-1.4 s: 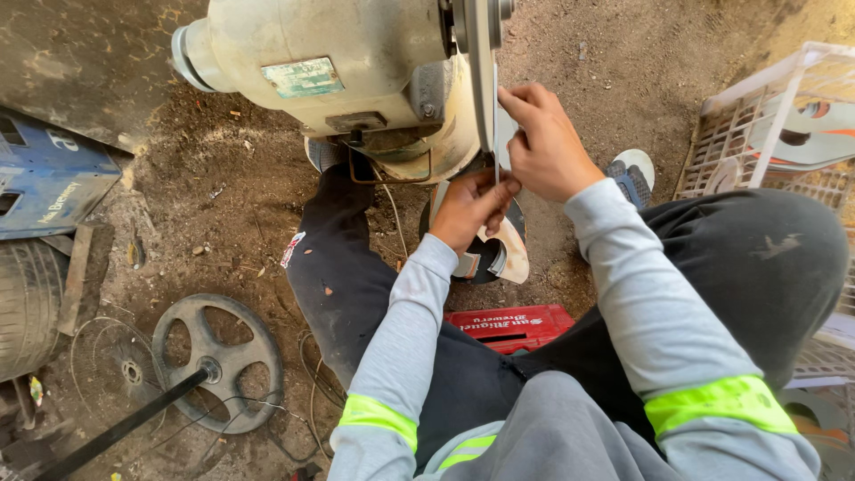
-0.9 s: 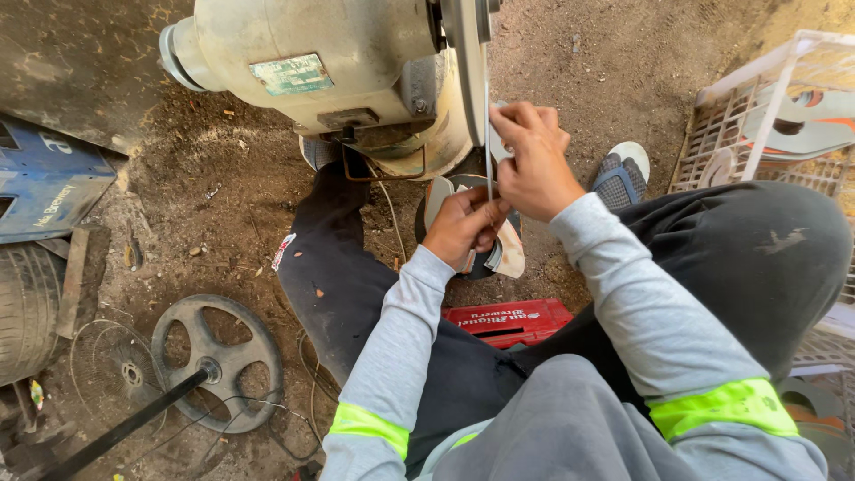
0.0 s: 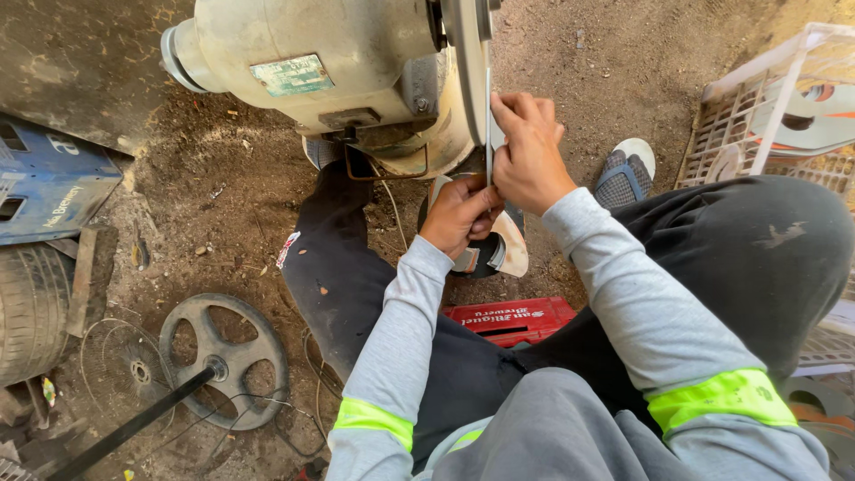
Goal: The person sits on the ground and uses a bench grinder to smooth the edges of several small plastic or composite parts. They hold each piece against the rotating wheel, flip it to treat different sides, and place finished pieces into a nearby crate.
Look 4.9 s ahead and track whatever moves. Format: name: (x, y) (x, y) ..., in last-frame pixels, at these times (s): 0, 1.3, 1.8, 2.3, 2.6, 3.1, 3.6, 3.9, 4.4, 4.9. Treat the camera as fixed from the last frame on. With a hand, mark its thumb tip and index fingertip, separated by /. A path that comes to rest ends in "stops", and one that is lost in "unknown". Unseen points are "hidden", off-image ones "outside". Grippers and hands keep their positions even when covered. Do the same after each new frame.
gray curved flat piece: (489, 136) (527, 207) (519, 173) (485, 112) (487, 137) (490, 121) (488, 143) (503, 159) (487, 123) (495, 144)
left hand: (497, 191)/(498, 198) (569, 269)/(533, 256) (529, 229)/(501, 180) (519, 169)/(512, 153) (521, 199)/(511, 183) (526, 184)/(513, 169) (523, 207)/(512, 189) (527, 220)/(499, 193) (524, 187)/(511, 169) (529, 209)/(500, 181)
right hand: (508, 151)/(492, 103) (535, 232)/(522, 191) (530, 142)/(523, 127) (516, 120)/(486, 81) (517, 145)/(490, 114) (516, 122)/(495, 97) (518, 152)/(493, 130) (537, 149)/(515, 142) (511, 131)/(487, 100) (526, 139)/(502, 126)

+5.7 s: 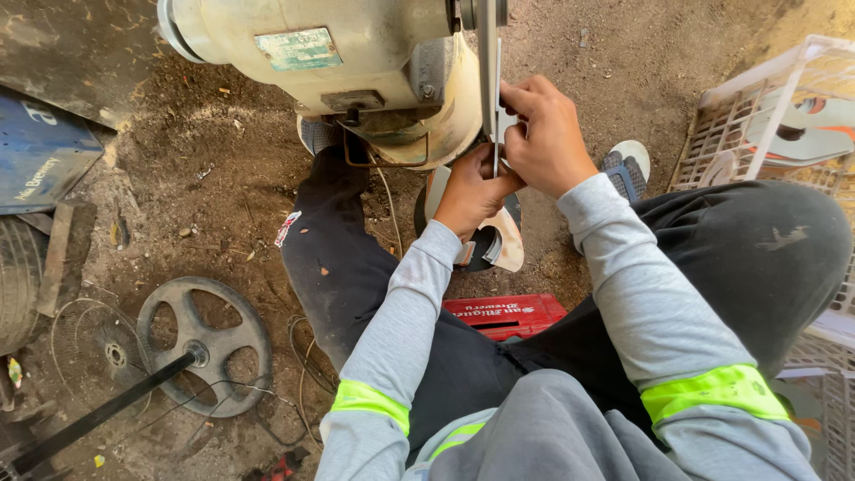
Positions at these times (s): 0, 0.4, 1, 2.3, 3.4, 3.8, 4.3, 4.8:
gray curved flat piece: (497, 111) (520, 165) (545, 153) (498, 125) (506, 139) (506, 193) (501, 224) (496, 222)
gray curved flat piece: (436, 195) (436, 195) (436, 195) (436, 195) (436, 195) (436, 195) (444, 218) (449, 214)
left hand: (525, 179)/(516, 165) (491, 213)/(477, 176) (506, 206)/(483, 164) (514, 206)/(509, 179) (516, 214)/(512, 193) (497, 239)/(483, 219) (445, 184)/(420, 165) (460, 190)/(432, 163)
right hand: (521, 126)/(497, 87) (581, 118)/(548, 120) (550, 148)/(552, 136) (530, 150)/(500, 113) (535, 152)/(505, 112) (543, 179)/(525, 148) (510, 217)/(509, 207) (511, 210)/(514, 201)

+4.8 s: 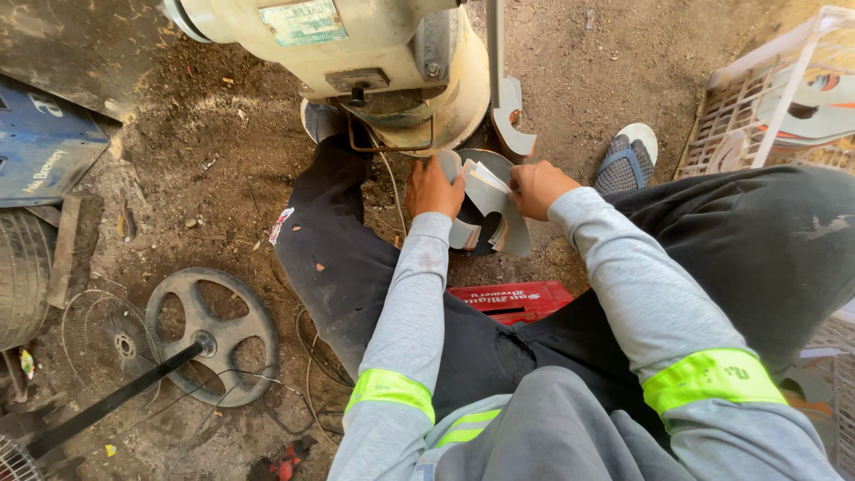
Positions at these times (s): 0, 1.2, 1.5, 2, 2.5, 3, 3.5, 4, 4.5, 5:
gray curved flat piece: (500, 208) (523, 223) stops
gray curved flat piece: (452, 200) (542, 133) (513, 80) (503, 99) (507, 88) (513, 109) (501, 87) (514, 101) (501, 99) (514, 95)
left hand: (463, 176)/(434, 149) (526, 207)/(539, 178) (513, 154)/(514, 132) (506, 175)/(508, 152) (509, 166)/(513, 142) (512, 187)/(507, 152) (502, 163)/(505, 138) (515, 178)/(515, 145) (501, 180)/(505, 150) (514, 175)/(511, 140)
right hand: (515, 197)/(517, 188) (558, 82)/(547, 81) (524, 87)/(516, 56) (530, 111)/(510, 79) (532, 87)/(510, 56) (539, 107)/(518, 76) (527, 104)/(504, 53) (543, 101)/(520, 74) (524, 121)/(503, 73) (536, 99)/(516, 68)

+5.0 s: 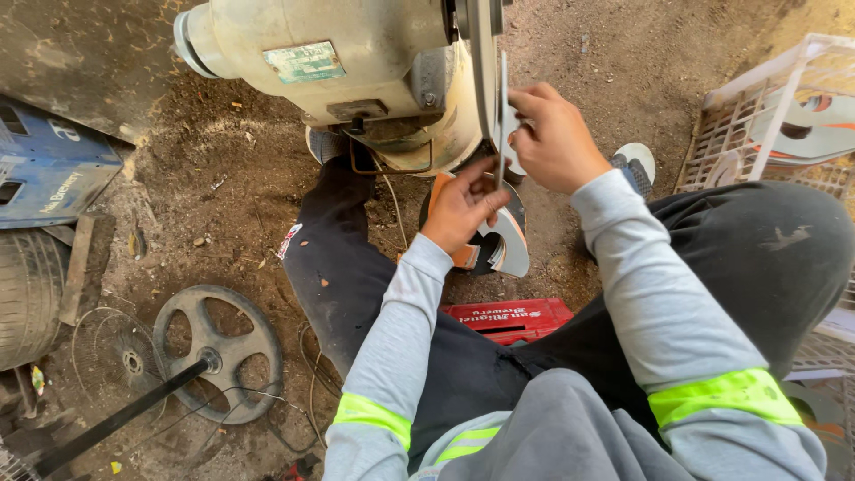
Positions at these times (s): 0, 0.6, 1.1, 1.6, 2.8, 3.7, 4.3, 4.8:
gray curved flat piece: (504, 122) (509, 167) (492, 103) (504, 166) (497, 121) (496, 150) (499, 144) (504, 168)
left hand: (507, 195)/(504, 161) (495, 231)/(488, 191) (500, 170)/(505, 151) (512, 233)/(505, 203) (507, 163)/(516, 165) (508, 181)/(513, 185) (511, 173)/(520, 173) (522, 223)/(510, 199)
right hand: (525, 123)/(506, 95) (543, 174)/(521, 160) (517, 118)/(494, 65) (521, 192)/(501, 146) (531, 120)/(501, 80) (517, 133)/(496, 98) (524, 121)/(498, 87) (542, 161)/(514, 161)

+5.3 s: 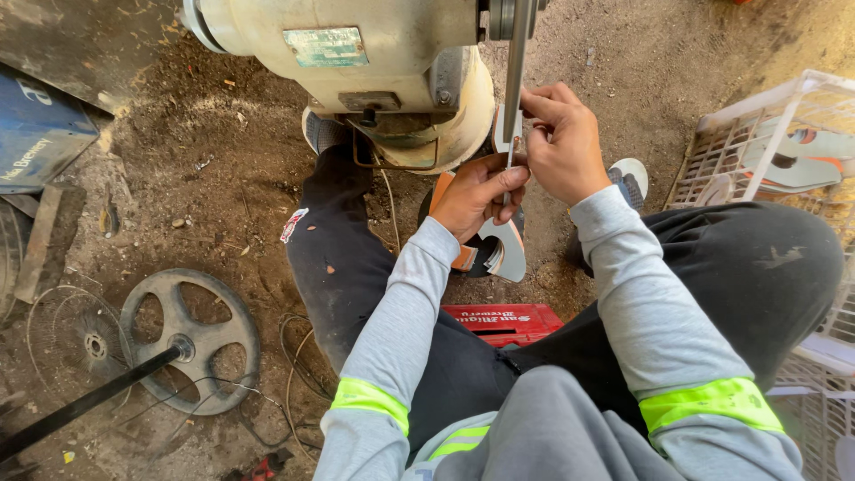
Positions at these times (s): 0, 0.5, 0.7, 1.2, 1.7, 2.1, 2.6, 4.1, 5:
gray curved flat piece: (512, 147) (507, 161) (515, 136) (512, 169) (511, 149) (524, 185) (545, 168) (520, 164) (514, 190)
left hand: (521, 171)/(529, 174) (520, 210)/(499, 180) (525, 198)/(525, 183) (521, 225)/(515, 205) (522, 176)/(529, 169) (506, 233)/(489, 196) (533, 223)/(499, 175) (495, 221)/(487, 186) (520, 251)/(504, 219)
right hand: (540, 128)/(516, 90) (555, 160)/(527, 158) (544, 134)/(522, 122) (548, 163)/(529, 159) (541, 123)/(514, 95) (580, 161)/(547, 156) (559, 166)/(562, 157) (557, 165)/(539, 150) (528, 192)/(520, 174)

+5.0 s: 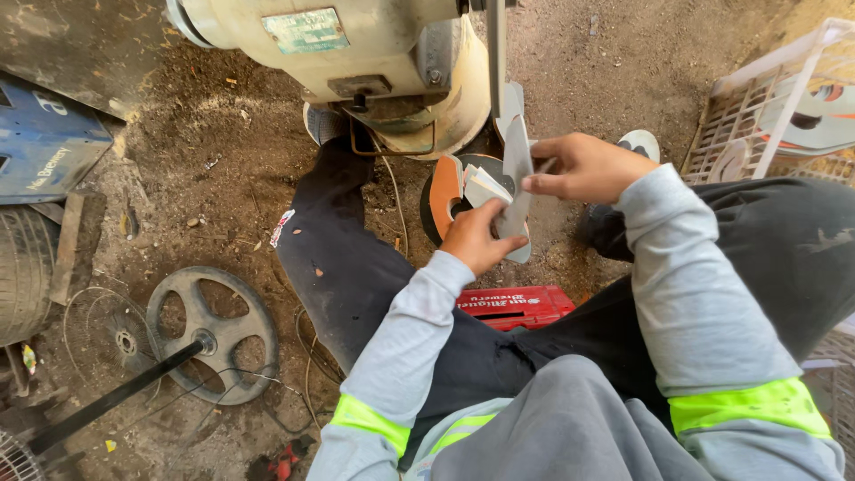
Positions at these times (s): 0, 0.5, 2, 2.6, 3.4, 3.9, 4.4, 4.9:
gray curved flat piece: (517, 180) (508, 212) (519, 235) stops
orange curved flat piece: (444, 195) (451, 201) (520, 89) (535, 141) (514, 149) (518, 87) (514, 120) (528, 93)
left hand: (527, 242)/(510, 210) (462, 185)/(433, 158) (522, 161)/(529, 156) (520, 200)/(504, 172) (519, 202)/(505, 179) (521, 149)/(528, 152) (515, 196)/(518, 190) (527, 167)/(530, 163)
right hand: (533, 182)/(524, 162) (511, 202)/(506, 188) (534, 81)/(515, 53) (565, 121)/(545, 109) (554, 128)/(522, 109) (540, 91)/(515, 45) (531, 136)/(509, 86) (546, 106)/(524, 62)

